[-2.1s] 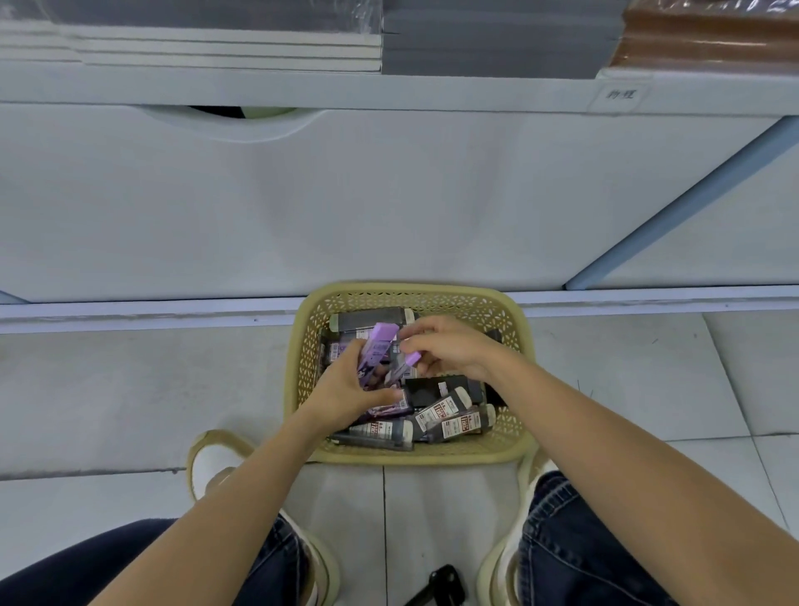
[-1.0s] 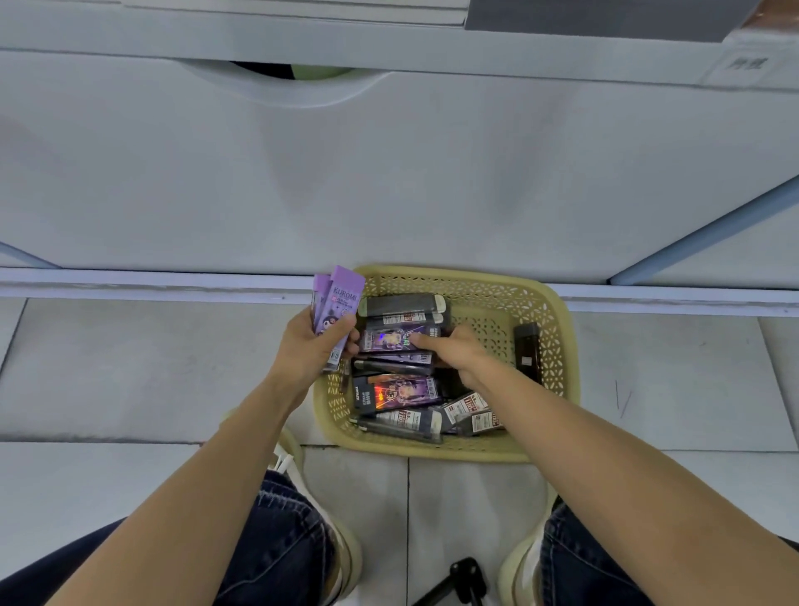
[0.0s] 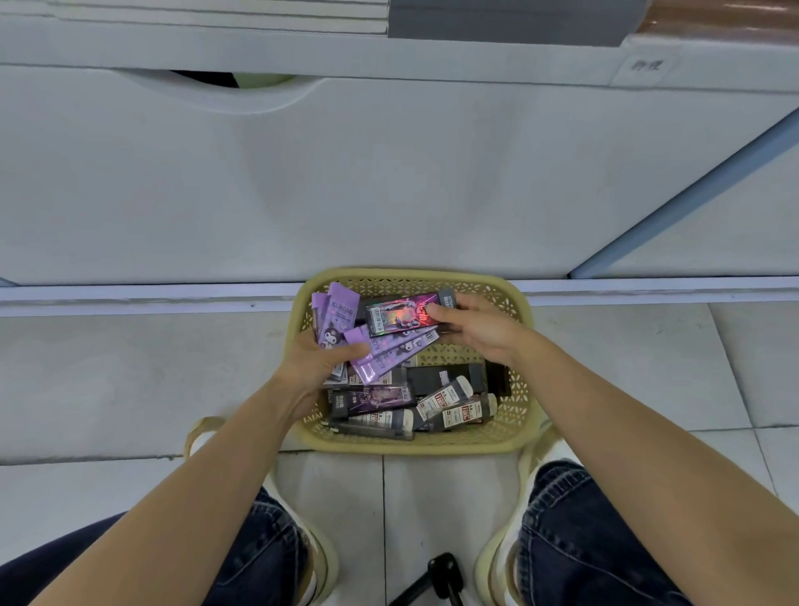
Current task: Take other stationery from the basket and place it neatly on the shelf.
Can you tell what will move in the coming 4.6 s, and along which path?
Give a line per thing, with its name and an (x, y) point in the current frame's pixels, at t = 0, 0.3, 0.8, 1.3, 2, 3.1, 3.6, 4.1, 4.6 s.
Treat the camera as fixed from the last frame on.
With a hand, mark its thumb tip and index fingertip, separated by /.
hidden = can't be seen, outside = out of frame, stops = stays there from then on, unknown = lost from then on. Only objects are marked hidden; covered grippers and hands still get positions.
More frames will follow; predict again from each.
purple Kuromi lead case: (321, 322) (334, 320) (322, 310) (309, 292) hidden hidden hidden hidden hidden
purple Kuromi lead case: (337, 322) (348, 322) (341, 313) (334, 278) hidden hidden hidden hidden hidden
purple Kuromi lead case: (396, 356) (382, 381) (372, 341) (348, 313) hidden hidden hidden hidden hidden
purple Kuromi lead case: (381, 341) (386, 358) (393, 338) (371, 306) hidden hidden hidden hidden hidden
black holographic lead case: (411, 311) (442, 311) (417, 365) (391, 357) hidden hidden hidden hidden hidden
left hand: (370, 352)/(362, 335) (367, 368)/(354, 347) (353, 325)/(358, 323) (373, 311)/(357, 293) unknown
right hand: (426, 313)/(419, 308) (445, 304)/(443, 297) (413, 353)/(408, 347) (389, 341)/(376, 330) unknown

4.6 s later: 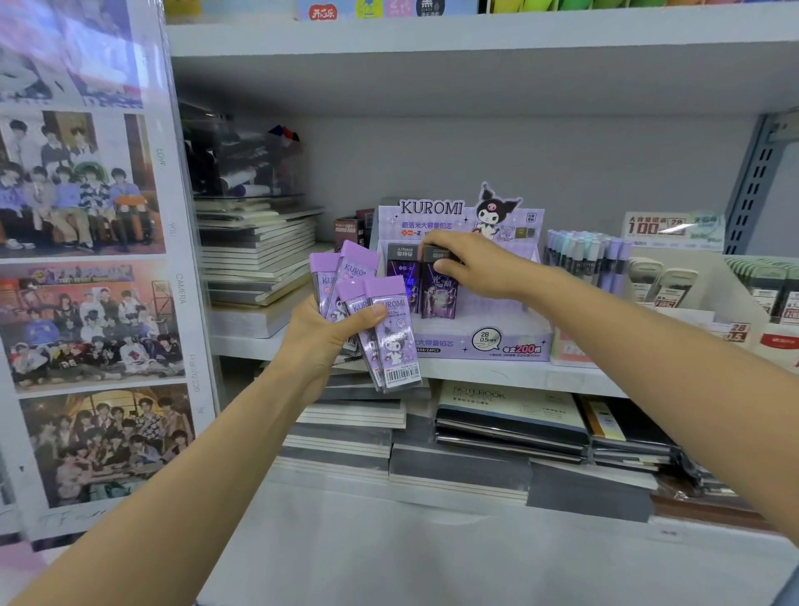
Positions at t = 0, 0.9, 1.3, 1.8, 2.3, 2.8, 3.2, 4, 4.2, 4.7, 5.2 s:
purple Kuromi lead case: (325, 285) (342, 279) (380, 279) (381, 299) (353, 297) (355, 298) (353, 295) (385, 297) (381, 297) (381, 299) (380, 290)
purple Kuromi lead case: (352, 270) (374, 259) (408, 266) (408, 285) (381, 286) (380, 288) (381, 283) (412, 303) (407, 305) (407, 308) (410, 298)
purple Kuromi lead case: (363, 330) (412, 331) (440, 335) (424, 353) (389, 357) (387, 362) (389, 360) (506, 256) (483, 282) (465, 290) (479, 288)
purple Kuromi lead case: (395, 332) (461, 306) (514, 264) (486, 275) (466, 279) (445, 288) (460, 275) (460, 275) (460, 275) hidden hidden
black holographic lead case: (439, 282) (420, 279) (412, 278) stops
left hand: (387, 311)/(376, 292) (400, 298)/(396, 286) (427, 302)/(422, 289) (422, 321)/(422, 309) (396, 320)/(395, 308) (397, 322)/(397, 310) (399, 322)/(395, 311) (415, 305)/(420, 301) (410, 305)/(419, 300) (410, 309)/(420, 299) (417, 297)/(419, 291)
right hand: (436, 262)/(424, 260) (449, 267)/(440, 253) (502, 241)/(500, 226) (483, 246)/(478, 235) (468, 251)/(463, 238) (438, 267)/(430, 246) (462, 242)/(462, 228) (509, 214)/(508, 218) (487, 245)/(485, 244) (454, 252)/(452, 243) (460, 228)/(463, 217)

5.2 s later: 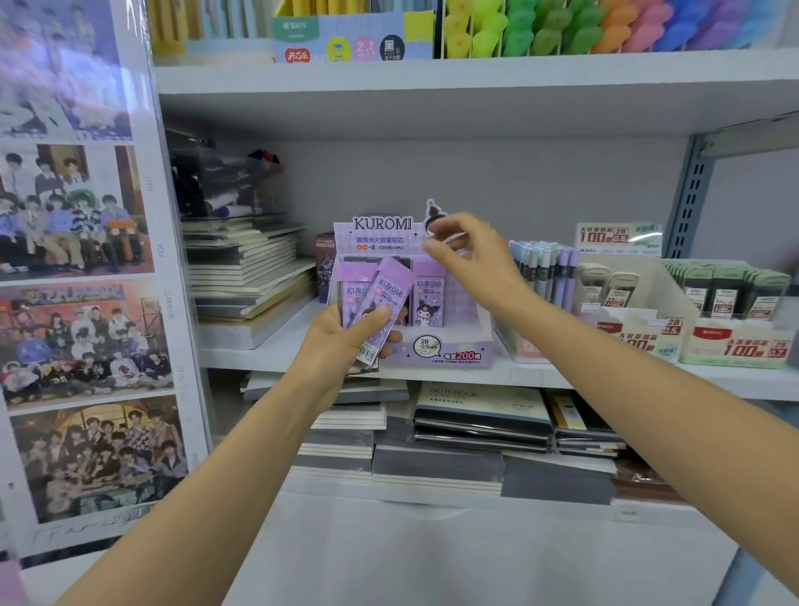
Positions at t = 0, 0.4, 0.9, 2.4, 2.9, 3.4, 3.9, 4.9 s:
purple Kuromi lead case: (356, 300) (364, 315) (366, 332) (405, 302) (436, 294) (431, 297) (424, 300) (424, 300)
purple Kuromi lead case: (383, 306) (450, 247) (442, 291) hidden (420, 271) hidden hidden hidden
left hand: (390, 305)/(392, 300) (377, 299)/(393, 304) (378, 320)/(384, 317) (404, 309)/(396, 297) (401, 382)/(404, 342) (398, 380)/(405, 342) (400, 385)/(401, 331) outside
right hand: (426, 242)/(429, 232) (475, 219)/(470, 219) (443, 260)/(442, 258) (426, 263)/(420, 264) (451, 265)/(451, 265) (427, 267)/(422, 254) (444, 308)/(440, 270) outside

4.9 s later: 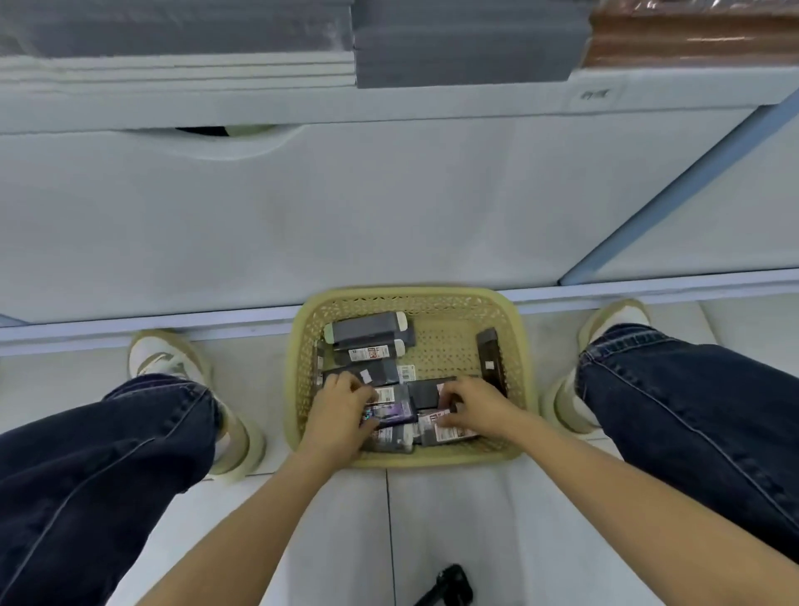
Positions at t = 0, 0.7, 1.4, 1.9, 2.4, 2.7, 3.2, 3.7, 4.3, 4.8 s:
black holographic lead case: hidden (425, 430) (425, 430) (425, 430) (434, 412) (427, 317) (332, 281) hidden hidden hidden
clear lead case with green cap: (381, 395) (382, 381) (372, 366) (368, 364) (331, 360) (324, 328) (240, 246) hidden hidden hidden
clear lead case with white cap: hidden (437, 405) (390, 366) (390, 361) (349, 359) (351, 320) (288, 222) hidden hidden hidden
clear lead case with white cap: (449, 427) (455, 391) (440, 358) (420, 382) (371, 393) (346, 365) (273, 304) hidden hidden hidden
left hand: (380, 411)/(376, 387) (374, 393)/(367, 387) (395, 383)/(402, 369) (399, 373)/(394, 367) (355, 366)/(353, 363) (350, 328)/(351, 324) (331, 285)/(312, 261) unknown
right hand: (435, 422)/(443, 407) (442, 374)/(438, 374) (432, 339)/(424, 335) (410, 362)/(414, 350) (432, 411)/(436, 404) (435, 335)/(429, 309) (343, 290)/(344, 236) unknown

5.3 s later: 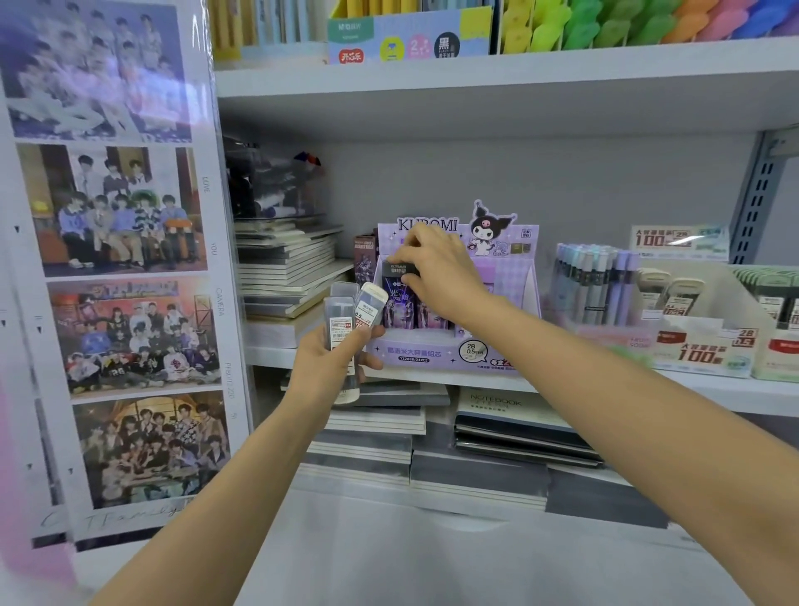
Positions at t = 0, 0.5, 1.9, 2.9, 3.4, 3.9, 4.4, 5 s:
clear lead case with green cap: (342, 340) (411, 353) (559, 397) (622, 372) (631, 322) (608, 308) (609, 313) (612, 316)
clear lead case with white cap: (367, 311) (457, 302) (587, 412) (657, 377) (744, 309) (702, 249) (690, 264) (687, 276)
clear lead case with white cap: hidden hidden (647, 449) (681, 413) (760, 309) (714, 250) (703, 270) (687, 298)
left hand: (366, 322)/(370, 314) (453, 336)/(448, 333) (574, 430)/(584, 415) (676, 393)/(642, 380) (653, 333)/(648, 326) (625, 316)/(623, 312) (623, 321)/(620, 316) (628, 324)/(625, 319)
right hand: (404, 273)/(389, 252) (460, 282)/(452, 269) (610, 403)/(589, 359) (680, 371)/(675, 358) (782, 271)/(774, 271) (720, 228)/(719, 220) (702, 244)/(692, 229) (693, 255)/(676, 246)

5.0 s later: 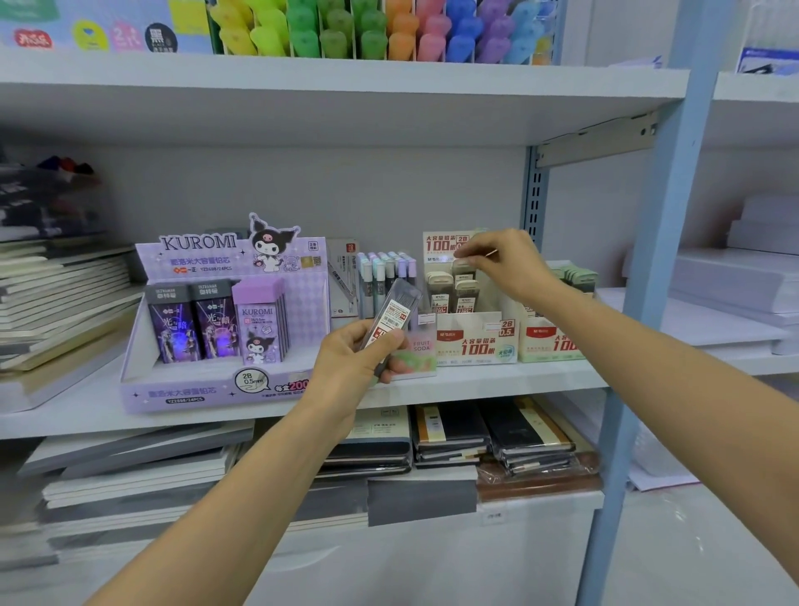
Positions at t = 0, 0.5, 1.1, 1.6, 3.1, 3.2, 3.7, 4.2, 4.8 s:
clear lead case with green cap: (390, 325) (396, 336) (431, 350) (597, 267) (540, 308) (540, 313) hidden hidden hidden
left hand: (399, 332)/(401, 327) (408, 362)/(405, 341) (426, 349)/(409, 334) (524, 366)/(524, 313) (525, 374)/(534, 312) (504, 394)/(520, 355) outside outside outside
right hand: (467, 257)/(456, 250) (453, 254)/(443, 237) (444, 313)/(429, 286) (624, 244)/(630, 238) (557, 298)/(552, 276) (558, 308)/(557, 286) outside outside outside

